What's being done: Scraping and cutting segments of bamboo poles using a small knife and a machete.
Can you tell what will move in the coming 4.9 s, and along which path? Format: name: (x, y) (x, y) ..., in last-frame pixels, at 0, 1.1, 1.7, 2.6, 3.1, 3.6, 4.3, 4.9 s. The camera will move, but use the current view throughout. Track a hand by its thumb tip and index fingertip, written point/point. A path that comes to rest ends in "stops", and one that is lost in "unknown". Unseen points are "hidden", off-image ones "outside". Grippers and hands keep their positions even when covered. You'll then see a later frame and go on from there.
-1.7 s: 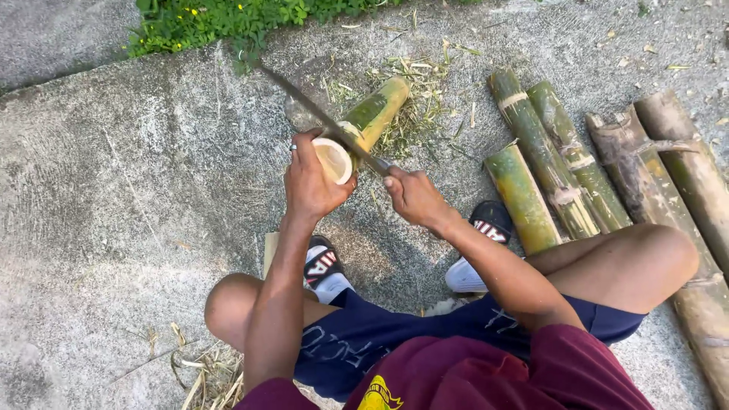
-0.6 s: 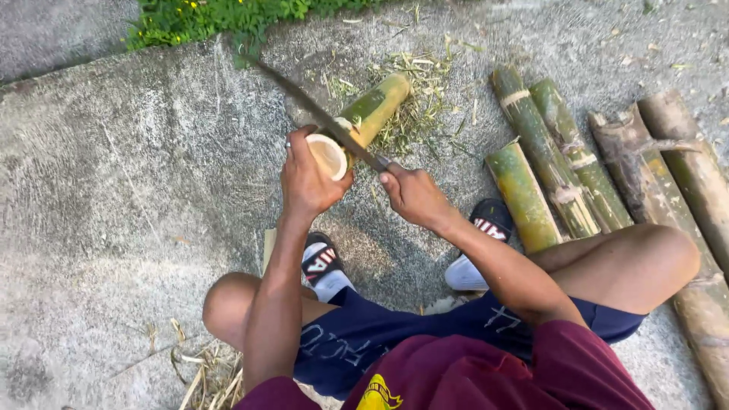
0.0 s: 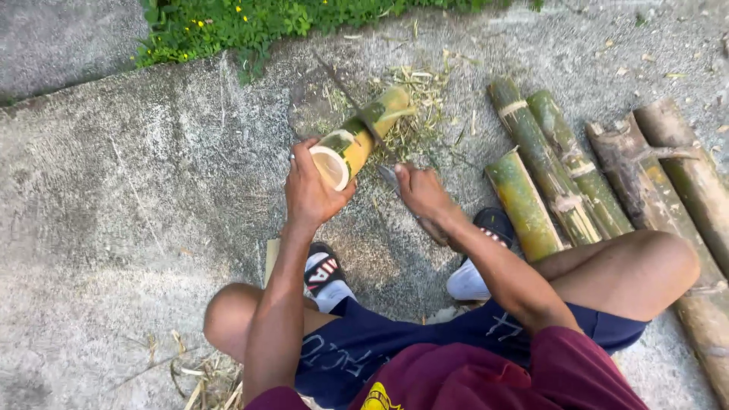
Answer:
machete with long dark blade: (361, 114) (384, 127) (420, 137) (318, 132) (322, 133) (332, 127) (377, 118) (326, 137)
left hand: (350, 176)/(309, 134) (348, 176)/(304, 133) (357, 169)/(309, 123) (366, 174)/(317, 138) (360, 174)/(315, 143) (360, 173)/(316, 142) (355, 172)/(311, 139) (361, 171)/(314, 138)
right hand: (399, 158)/(402, 172) (407, 165)/(406, 185) (434, 187)/(429, 198) (377, 194)/(380, 203) (383, 192)/(384, 190) (387, 181)/(393, 191) (404, 165)/(409, 187) (381, 191)/(384, 194)

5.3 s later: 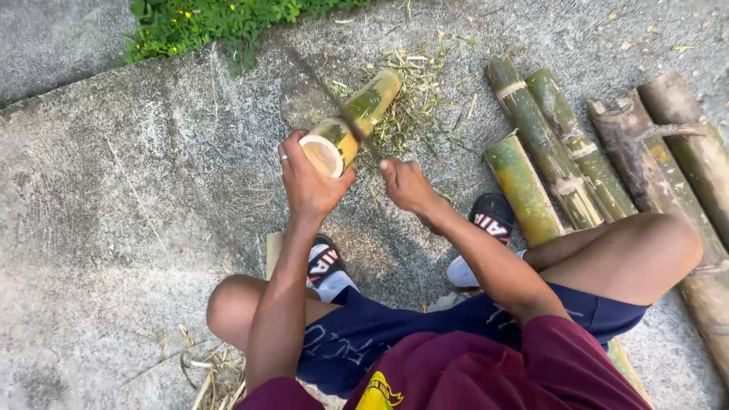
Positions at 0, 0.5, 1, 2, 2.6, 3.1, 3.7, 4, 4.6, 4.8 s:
machete with long dark blade: (339, 110) (382, 108) (316, 119) (310, 121) (323, 120) (306, 122) (326, 119) (322, 123) (341, 135) (319, 130)
right hand: (384, 166)/(387, 176) (406, 148)/(407, 173) (373, 175)/(377, 181) (373, 182)/(366, 174) (372, 180)/(374, 182) (370, 179)/(374, 182) (376, 173)/(383, 183) (375, 174)/(380, 179) (389, 178)/(392, 195) (384, 191)/(389, 202)

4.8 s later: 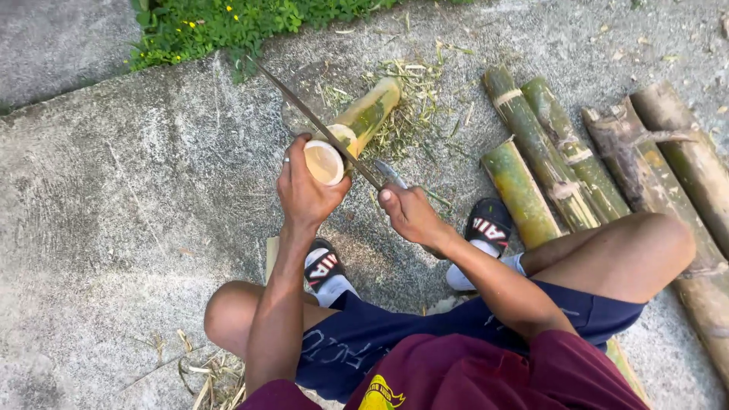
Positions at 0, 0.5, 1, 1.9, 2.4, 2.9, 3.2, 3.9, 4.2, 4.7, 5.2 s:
machete with long dark blade: (323, 131) (324, 124) (311, 130) (326, 121) (312, 139) (328, 119) (330, 119) (375, 115) (335, 130) (299, 137) (321, 123)
right hand: (385, 192)/(389, 204) (377, 186)/(384, 195) (376, 182)/(379, 191) (376, 186)/(380, 193) (376, 188)/(380, 195) (378, 168)/(382, 178) (380, 169)/(384, 181) (398, 156)/(402, 175) (384, 177)/(390, 193) (364, 189)/(370, 194) (372, 175)/(378, 185)

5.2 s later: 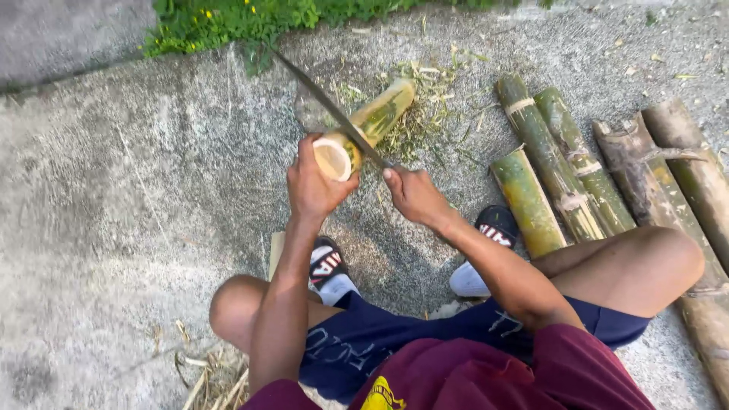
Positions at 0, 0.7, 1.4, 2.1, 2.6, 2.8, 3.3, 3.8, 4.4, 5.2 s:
machete with long dark blade: (337, 115) (330, 120) (394, 115) (315, 127) (334, 118) (330, 124) (328, 129) (345, 114) (342, 132) (325, 130)
left hand: (357, 171)/(320, 134) (357, 169)/(319, 130) (355, 174)/(320, 131) (355, 173)/(319, 130) (356, 175)/(325, 132) (355, 175)/(322, 133) (359, 174)/(327, 135) (361, 173)/(330, 131) (369, 170)/(339, 130) (363, 173)/(330, 133)
right hand: (386, 169)/(391, 180) (387, 173)/(393, 180) (418, 161)/(421, 178) (381, 186)/(389, 191) (390, 175)/(392, 178) (387, 181)/(390, 183) (392, 174)/(395, 180) (397, 170)/(400, 183) (403, 184)/(405, 187) (391, 175)/(394, 176)

